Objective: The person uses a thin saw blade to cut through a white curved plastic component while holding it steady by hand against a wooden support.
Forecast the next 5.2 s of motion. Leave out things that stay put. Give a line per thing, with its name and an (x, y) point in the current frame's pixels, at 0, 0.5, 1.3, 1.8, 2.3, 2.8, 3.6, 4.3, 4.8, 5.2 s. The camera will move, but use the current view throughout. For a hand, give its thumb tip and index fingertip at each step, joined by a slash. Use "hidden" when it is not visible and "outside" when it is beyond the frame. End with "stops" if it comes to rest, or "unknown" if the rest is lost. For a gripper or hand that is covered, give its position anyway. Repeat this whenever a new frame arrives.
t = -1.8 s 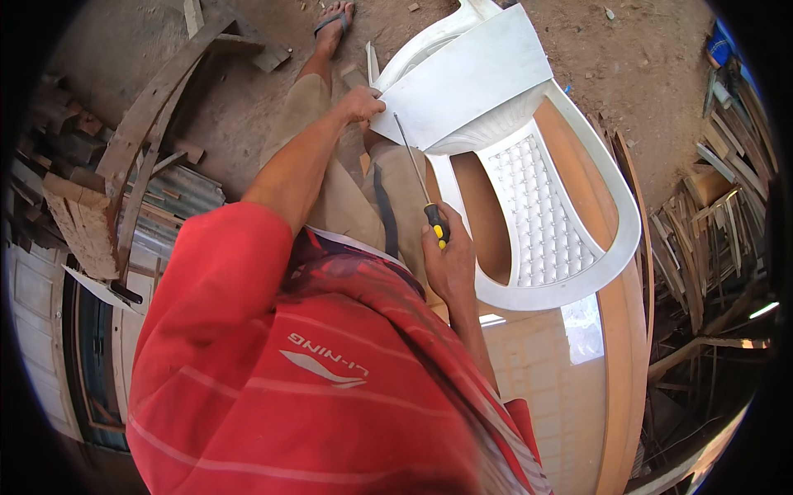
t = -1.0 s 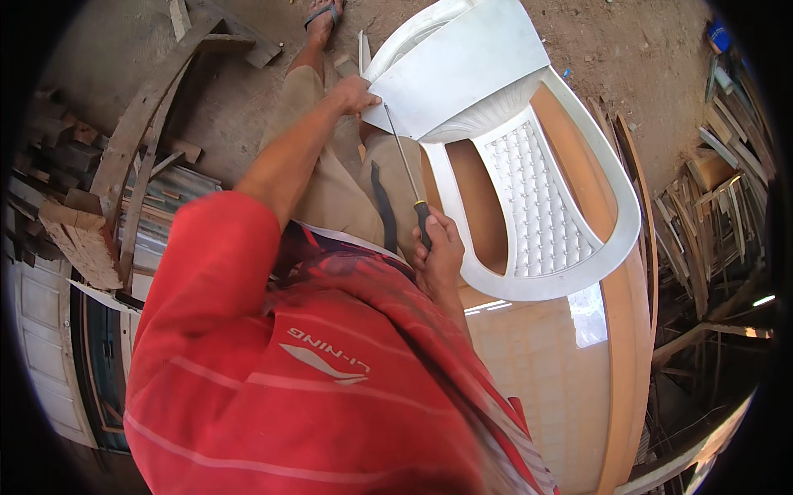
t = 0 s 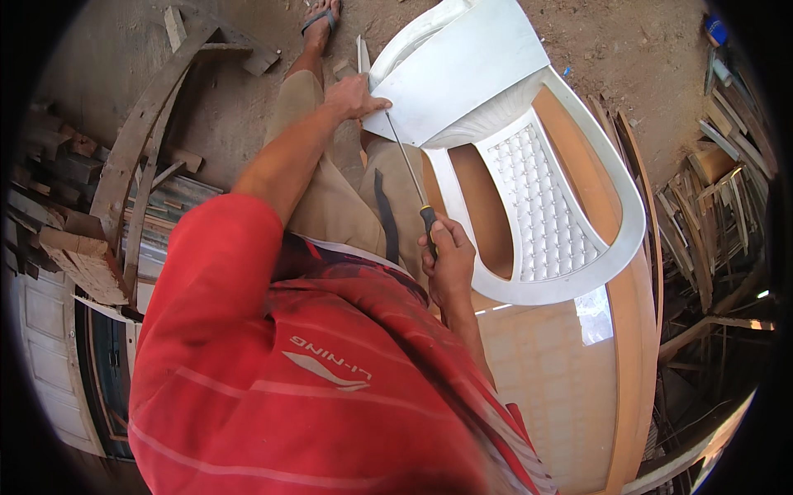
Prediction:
black and yellow screwdriver: (423, 203) (422, 204) (405, 214) (417, 207) (421, 202) (406, 205) (423, 208) (411, 208) (410, 202) (413, 209)
left hand: (388, 105)/(363, 84) (389, 105)/(364, 84) (390, 106)/(362, 86) (389, 104)/(362, 84) (396, 133)/(384, 131) (401, 136)/(406, 149) (403, 142)/(410, 158) (396, 145)/(401, 160) (398, 142)/(398, 154) (402, 152)/(406, 164)
right hand: (433, 227)/(438, 215) (434, 229)/(434, 219) (403, 246)/(418, 226) (415, 231)/(431, 213) (431, 222)/(433, 214) (407, 232)/(410, 220) (431, 226)/(443, 209) (412, 238)/(422, 214) (415, 229)/(415, 214) (413, 238)/(425, 212)

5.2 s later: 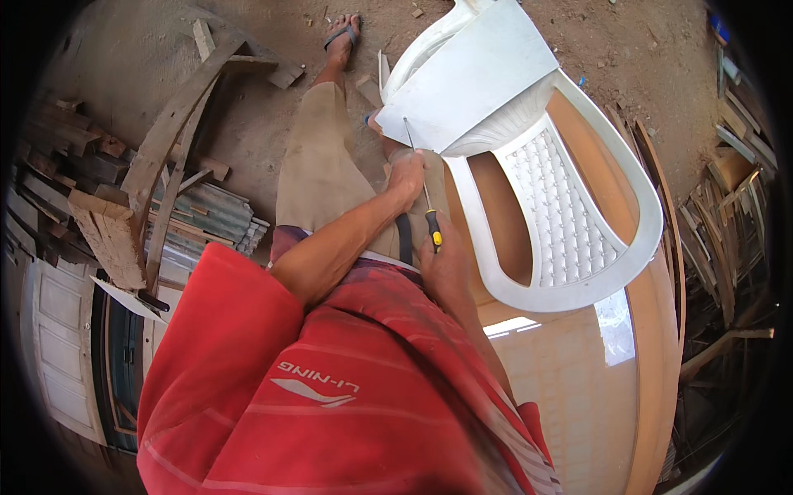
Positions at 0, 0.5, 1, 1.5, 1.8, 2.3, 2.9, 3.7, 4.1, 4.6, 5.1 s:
right hand: (429, 235)/(441, 209) (430, 227)/(445, 205) (435, 216)/(445, 202) (444, 224)/(450, 214) (429, 226)/(445, 208) (428, 227)/(442, 216) (433, 222)/(439, 209) (437, 221)/(456, 205) (434, 213)/(450, 197) (418, 224)/(442, 202) (419, 223)/(435, 201)

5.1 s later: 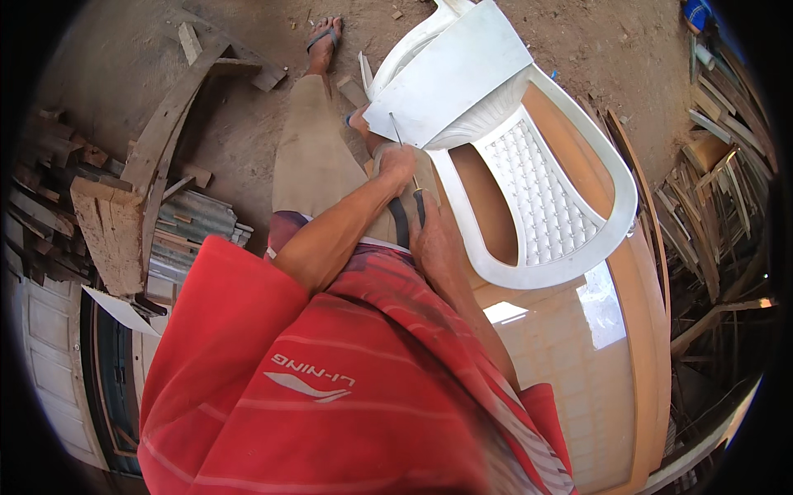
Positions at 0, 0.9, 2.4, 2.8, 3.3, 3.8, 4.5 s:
right hand: (414, 211)/(428, 190) (421, 206)/(424, 193) (433, 201)/(416, 205) (437, 203)/(437, 192) (410, 209)/(421, 185) (416, 214)/(429, 187) (417, 216)/(427, 194)

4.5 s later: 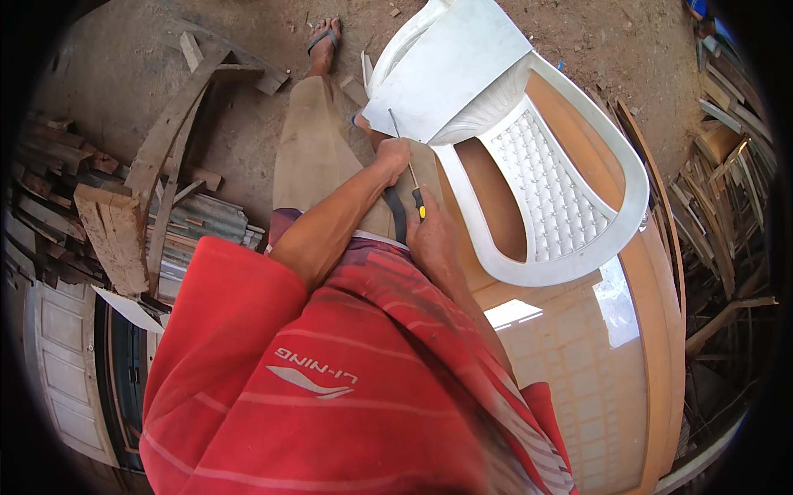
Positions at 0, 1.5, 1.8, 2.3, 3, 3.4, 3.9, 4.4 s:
black and yellow screwdriver: (416, 188) (419, 175) (398, 209) (368, 176) hidden hidden (355, 153) (358, 59)
white plastic panel: (449, 66) (449, 66) (449, 66) (449, 66) (442, 72) (440, 67) (424, 57) (416, 40)
left hand: (406, 142)/(410, 154) (384, 102)/(385, 114) (310, 21)/(307, 37) outside (461, 21)/(455, 1) (464, 8)/outside (453, 6)/outside outside
right hand: (417, 212)/(428, 189) (426, 190)/(422, 179) (392, 234)/(395, 228) (359, 187)/(352, 185) (207, 199)/(204, 203) (247, 179)/(243, 178) (331, 147)/(338, 159) (342, 46)/(335, 63)

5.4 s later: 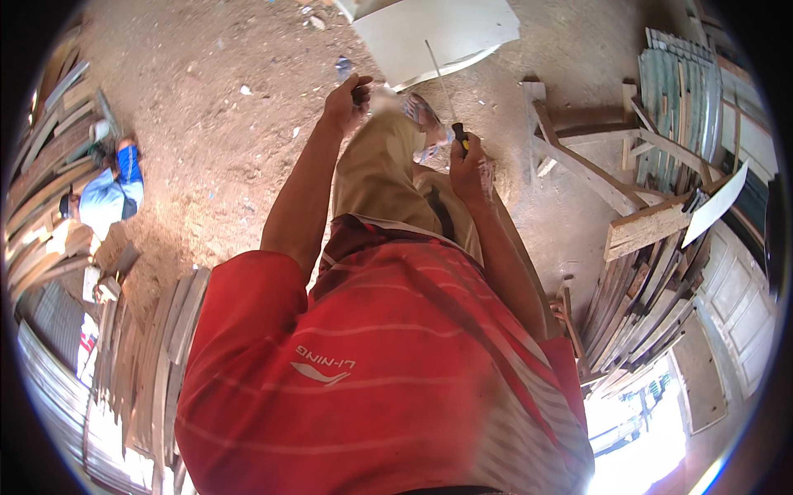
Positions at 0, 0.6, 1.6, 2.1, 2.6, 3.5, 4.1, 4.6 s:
black and yellow screwdriver: (456, 121) (429, 112) (421, 134) (452, 127) (458, 169) (482, 203) (480, 177) (580, 113)
white plastic chair: (369, 7) (369, 7) (369, 7) (369, 7) outside (642, 21) outside outside
white plastic panel: (435, 35) (435, 35) (435, 35) (435, 35) (459, 45) (613, 85) (610, 48) (604, 39)
left hand: (354, 76)/(371, 80) (336, 59)/(349, 52) (305, 90)/(311, 89) outside outside unknown
right hand: (455, 142)/(463, 139) (426, 134)/(436, 135) (414, 151)/(422, 153) (449, 143)/(451, 147) (454, 177)/(442, 182) (481, 207)/(469, 208) (485, 183)/(467, 183) (572, 119)/(570, 123)

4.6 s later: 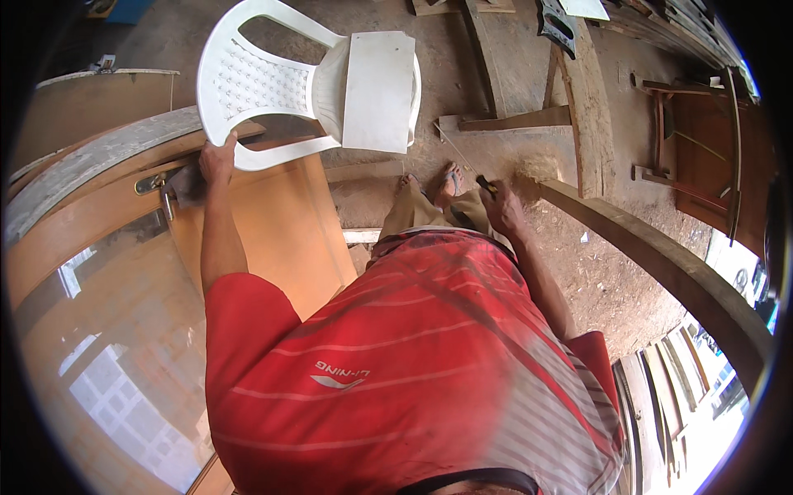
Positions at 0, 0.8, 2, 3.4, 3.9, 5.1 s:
black and yellow screwdriver: (477, 176) (443, 147) (462, 144) (442, 161) (440, 131) (418, 120)
white plastic panel: (379, 92) (379, 89) (380, 95) (375, 140) (366, 132) (359, 109)
left hand: (233, 133)/(219, 141) (230, 167)/(238, 176) (379, 155)/(382, 171) (370, 144)/(371, 151) (359, 141)/(364, 143) (354, 135)/(359, 137)
right hand: (484, 194)/(487, 187) (450, 159)/(462, 163) (471, 157)/(481, 161) (443, 180)/(451, 180) (441, 147)/(444, 139) (418, 133)/(420, 125)

